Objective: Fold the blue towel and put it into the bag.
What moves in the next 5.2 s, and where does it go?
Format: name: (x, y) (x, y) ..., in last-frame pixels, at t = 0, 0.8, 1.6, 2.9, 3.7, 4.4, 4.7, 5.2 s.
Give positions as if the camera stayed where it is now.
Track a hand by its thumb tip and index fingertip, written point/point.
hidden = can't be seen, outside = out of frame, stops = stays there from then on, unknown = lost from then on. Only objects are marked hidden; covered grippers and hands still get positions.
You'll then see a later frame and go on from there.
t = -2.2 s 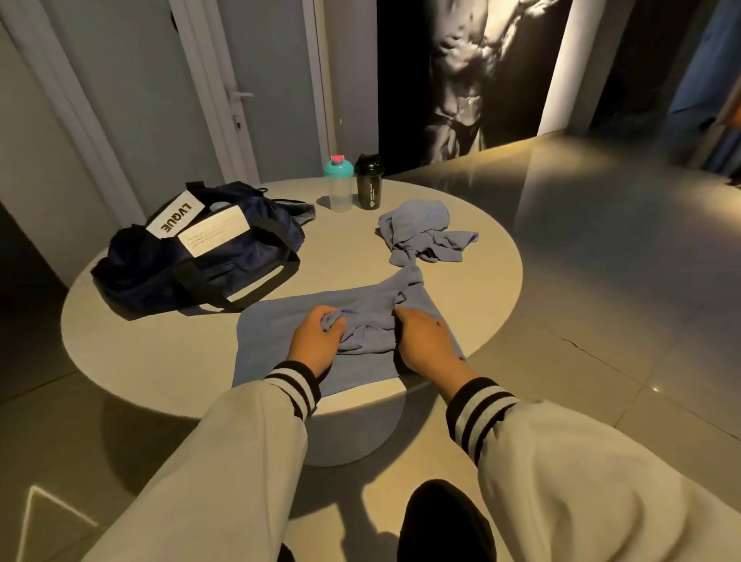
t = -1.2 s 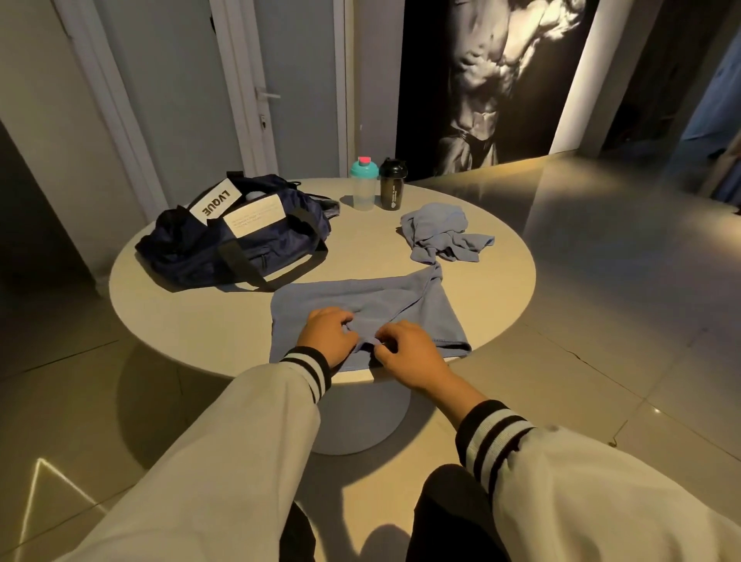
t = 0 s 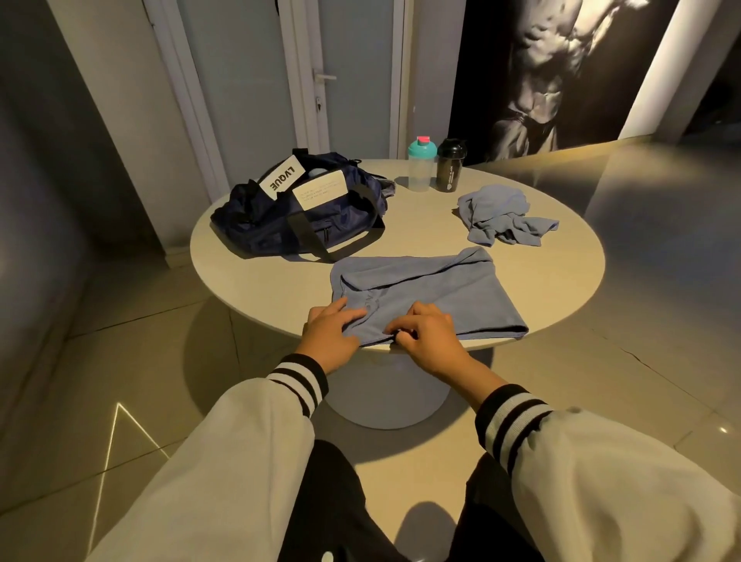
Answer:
blue towel: (423, 297) (426, 302) (426, 297) (432, 301) (431, 302) (426, 299) (420, 300) (430, 310)
left hand: (351, 335)/(362, 307) (359, 281)/(361, 273) (356, 284)/(351, 263) (354, 289)/(359, 275) (376, 283)/(380, 273) (383, 307)/(387, 290) (387, 300)/(387, 293) (455, 260)/(460, 255)
right hand: (398, 326)/(384, 326) (379, 282)/(376, 274) (367, 286)/(372, 280) (362, 311)/(358, 306) (389, 283)/(391, 276) (389, 342)/(386, 345) (433, 299)/(430, 289) (474, 277)/(472, 268)

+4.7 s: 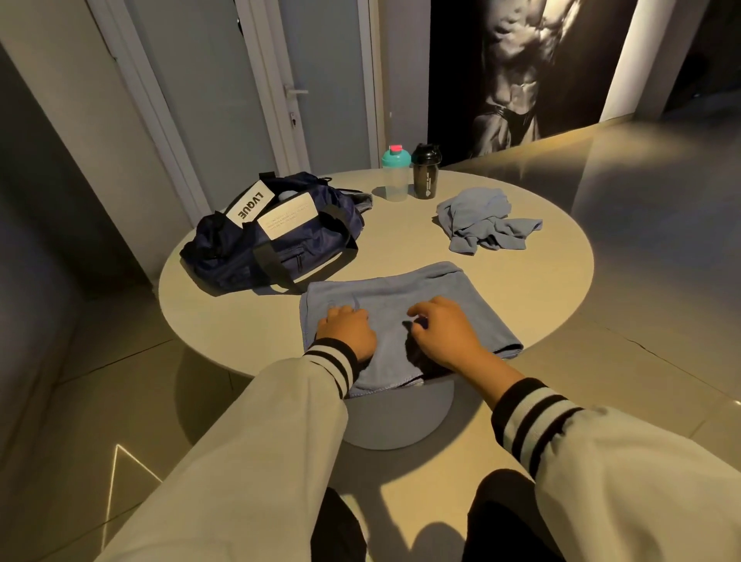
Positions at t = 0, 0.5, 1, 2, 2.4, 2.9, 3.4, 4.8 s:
blue towel: (399, 324) (414, 332) (426, 338) (426, 340) (406, 329) (399, 324) (366, 328) (398, 308)
left hand: (364, 328)/(366, 319) (435, 276)/(441, 269) (451, 289)/(448, 285) (454, 293)/(449, 283) (461, 314)/(455, 302) (431, 306)/(437, 303) (354, 336)/(348, 317) (358, 321)/(374, 311)
right hand: (413, 323)/(409, 312) (457, 293)/(454, 282) (464, 297)/(452, 277) (495, 305)/(504, 301) (484, 323)/(486, 316) (471, 310)/(455, 299) (387, 344)/(366, 337) (408, 344)/(394, 327)

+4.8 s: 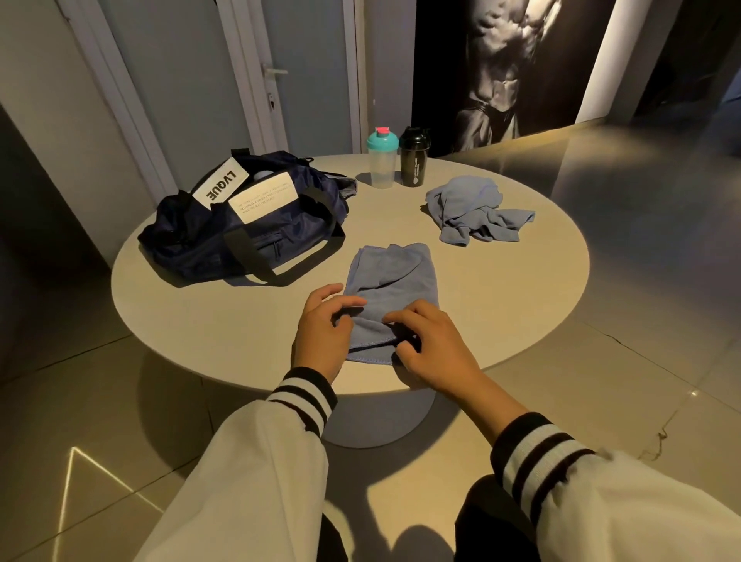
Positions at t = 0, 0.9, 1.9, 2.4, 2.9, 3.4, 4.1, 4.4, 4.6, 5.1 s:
blue towel: (389, 299) (392, 294) (393, 303) (392, 304) (396, 303) (390, 312) (390, 311) (391, 307) (388, 305) (400, 319)
left hand: (344, 313)/(362, 302) (391, 336)/(395, 319) (381, 337)/(395, 332) (366, 321)/(383, 325) (364, 319)/(378, 311) (365, 270)/(367, 263) (351, 283)/(351, 254) (353, 282)/(362, 269) (373, 311)/(374, 307) (399, 390)/(394, 354)
right hand: (400, 339)/(384, 320) (418, 330)/(401, 310) (434, 339)/(417, 330) (415, 331)/(411, 351) (385, 309)/(380, 303) (381, 271)/(381, 282) (375, 283)/(377, 289) (385, 296)/(391, 291) (413, 317)/(421, 315) (412, 386)/(414, 348)

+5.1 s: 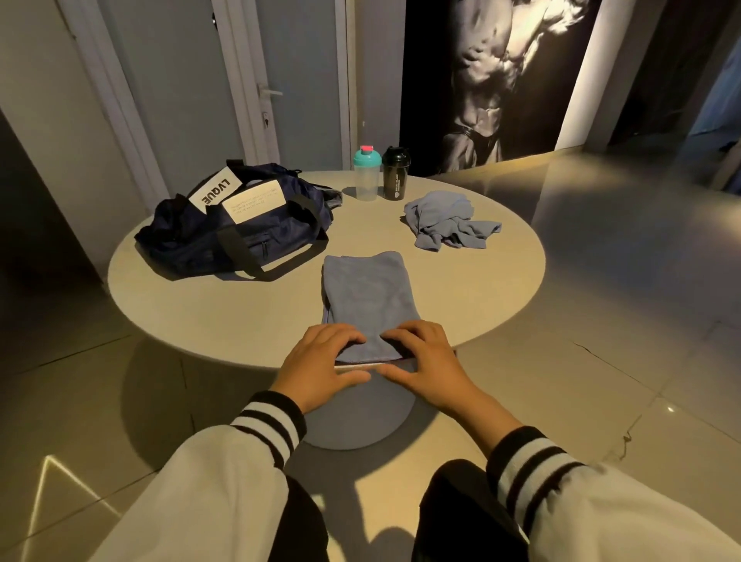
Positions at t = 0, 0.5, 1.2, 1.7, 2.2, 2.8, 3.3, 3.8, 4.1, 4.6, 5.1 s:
blue towel: (370, 307) (358, 289) (366, 280) (362, 283) (360, 283) (363, 282) (353, 277) (355, 275) (336, 259) (271, 167) (233, 212)
left hand: (367, 368)/(364, 338) (330, 276)/(327, 264) (336, 280)/(341, 264) (333, 284)/(342, 269) (337, 292)/(328, 267) (342, 283)/(341, 268) (366, 292)/(367, 277) (349, 273)/(350, 260) (331, 260)/(330, 233) (270, 165)/(271, 136) (231, 184)/(235, 191)
right hand: (379, 365)/(383, 334) (378, 300)/(384, 272) (390, 271)/(400, 253) (385, 280)/(381, 273) (368, 295)/(369, 288) (377, 288)/(374, 283) (384, 283)/(374, 278) (370, 276)/(367, 271) (346, 252)/(348, 240) (283, 159)/(279, 148) (258, 183)/(265, 193)

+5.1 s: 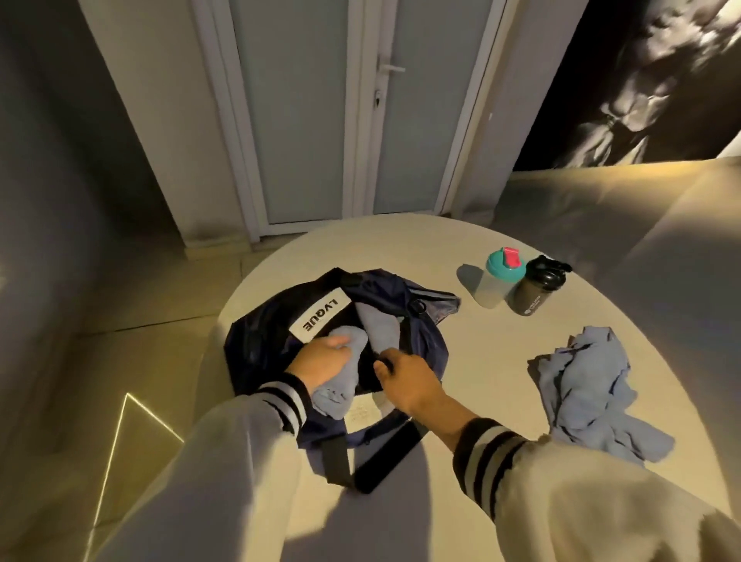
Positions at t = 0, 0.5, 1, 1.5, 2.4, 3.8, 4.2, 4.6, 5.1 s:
blue towel: (338, 371) (359, 334) (362, 321) (369, 323) (358, 320) stops
blue towel: (595, 396) (595, 396) (595, 396) (595, 396) (593, 396) (545, 516) (537, 531) (526, 557) (515, 559)
left hand: (344, 347)/(344, 339) (363, 339)/(351, 308) (379, 348)/(368, 321) (381, 341)/(385, 340) (528, 451)/(531, 434) outside outside outside outside
right hand: (378, 361)/(381, 362) (398, 354)/(395, 337) (411, 349)/(395, 328) (432, 350)/(422, 328) (577, 453)/(577, 430) outside outside outside outside

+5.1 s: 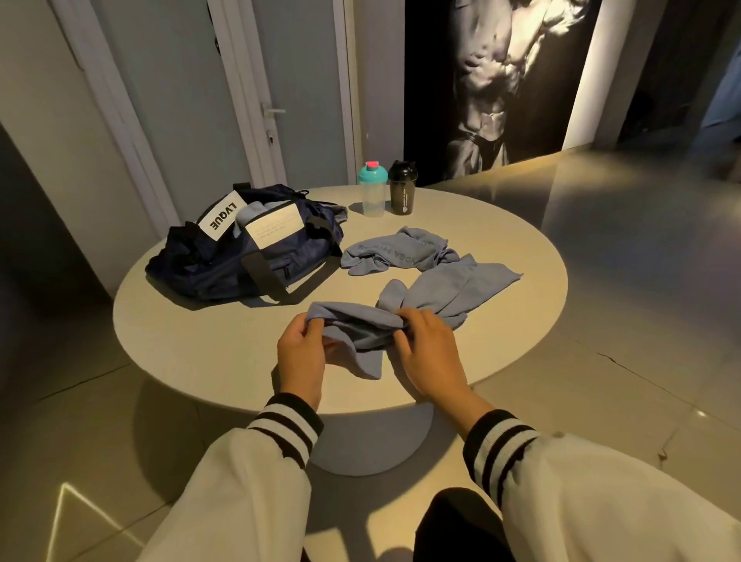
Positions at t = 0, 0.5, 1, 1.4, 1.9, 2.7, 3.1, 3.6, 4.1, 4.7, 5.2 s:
blue towel: (403, 311) (393, 317) (413, 320) (408, 317) (389, 320) (364, 326) (358, 321) (347, 336) (351, 337) (353, 346) (352, 344)
left hand: (315, 314)/(326, 312) (334, 302)/(346, 295) (378, 331)/(390, 329) (373, 307)/(378, 294) (346, 326)/(344, 316) (354, 330)/(349, 312) (327, 344)/(328, 316) (332, 342)/(343, 323) (350, 334)/(360, 321) (397, 368)/(397, 338) (437, 330)/(431, 310)
right hand: (396, 325)/(397, 313) (407, 322)/(404, 316) (411, 315)/(406, 303) (407, 320)/(407, 310) (403, 317)/(396, 303) (409, 334)/(404, 317) (377, 340)/(376, 324) (367, 347)/(358, 339) (403, 346)/(391, 333) (434, 347)/(435, 334) (460, 341)/(444, 322)

